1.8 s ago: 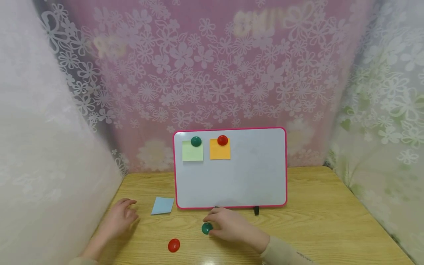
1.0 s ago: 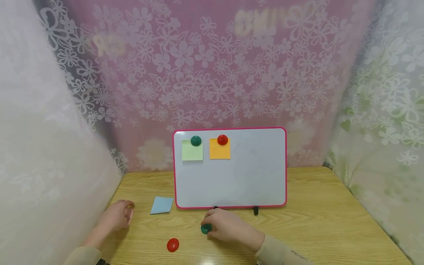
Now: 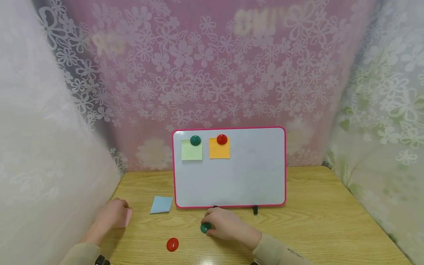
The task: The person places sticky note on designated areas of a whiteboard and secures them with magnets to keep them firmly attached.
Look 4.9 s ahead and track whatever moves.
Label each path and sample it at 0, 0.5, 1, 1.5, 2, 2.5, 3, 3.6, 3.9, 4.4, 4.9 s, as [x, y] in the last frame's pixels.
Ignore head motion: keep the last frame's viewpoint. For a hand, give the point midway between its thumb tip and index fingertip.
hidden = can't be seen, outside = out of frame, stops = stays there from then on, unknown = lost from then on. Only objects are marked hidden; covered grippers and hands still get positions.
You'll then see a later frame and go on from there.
left hand: [134, 208] [126, 210] stops

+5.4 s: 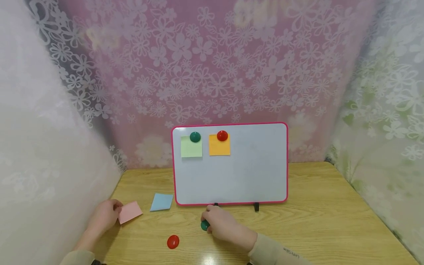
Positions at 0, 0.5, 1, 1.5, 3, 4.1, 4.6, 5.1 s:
pink sticky note: [130, 212] [132, 213] [136, 214] [139, 212] [160, 212] [172, 213] [177, 212] [180, 210]
green round magnet: [206, 225] [207, 225] [207, 225] [207, 224] [208, 227] [209, 223] [213, 221] [216, 217]
left hand: [126, 207] [130, 205] [133, 204] [136, 202] [157, 201] [170, 202] [175, 201] [178, 199]
right hand: [210, 227] [210, 227] [210, 228] [210, 227] [210, 229] [211, 225] [215, 222] [218, 219]

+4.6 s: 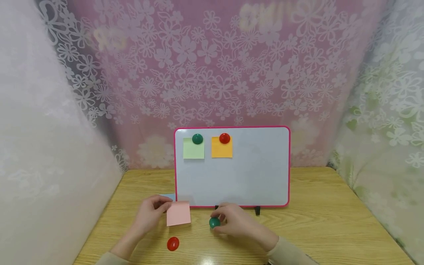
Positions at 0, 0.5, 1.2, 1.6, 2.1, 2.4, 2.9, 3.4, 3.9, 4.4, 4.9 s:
pink sticky note: [178, 213] [181, 212] [188, 209] [190, 207] [193, 204] [194, 201] [195, 199] [195, 196] [195, 194] stops
green round magnet: [215, 223] [217, 220] [219, 213] [218, 211] [214, 202] [211, 198] [206, 196] [205, 192] [202, 188] [199, 186] [197, 185]
left hand: [176, 202] [179, 201] [186, 198] [188, 197] [191, 193] [192, 191] [193, 188] [194, 186] [194, 183] stops
right hand: [217, 225] [220, 221] [222, 215] [220, 212] [216, 204] [213, 200] [209, 198] [208, 193] [204, 190] [201, 188] [199, 186]

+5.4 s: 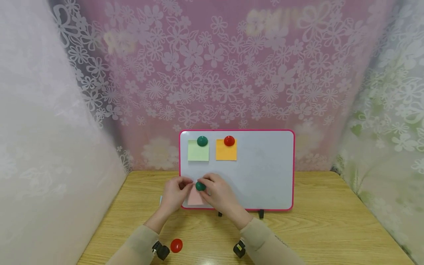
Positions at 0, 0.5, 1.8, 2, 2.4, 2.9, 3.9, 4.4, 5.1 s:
left hand: [197, 183] [197, 182] [195, 182] [195, 182] [195, 182] [194, 183] [188, 187] [184, 188] [177, 194]

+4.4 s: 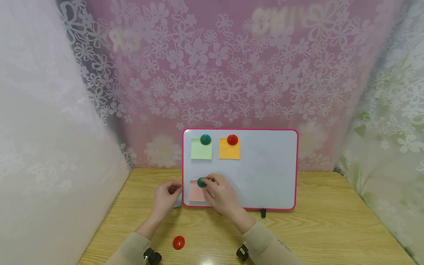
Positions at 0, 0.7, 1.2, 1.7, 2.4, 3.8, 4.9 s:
left hand: [187, 186] [180, 192] [181, 196] [182, 199] [174, 198] stops
right hand: [207, 186] [204, 193] [201, 199] [199, 208] [195, 231] [186, 245] [182, 246]

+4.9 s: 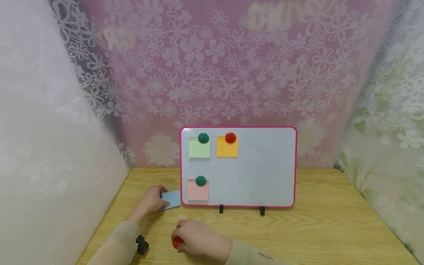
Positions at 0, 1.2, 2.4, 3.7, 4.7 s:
left hand: [173, 198] [173, 197] [171, 194] [167, 192] [162, 195]

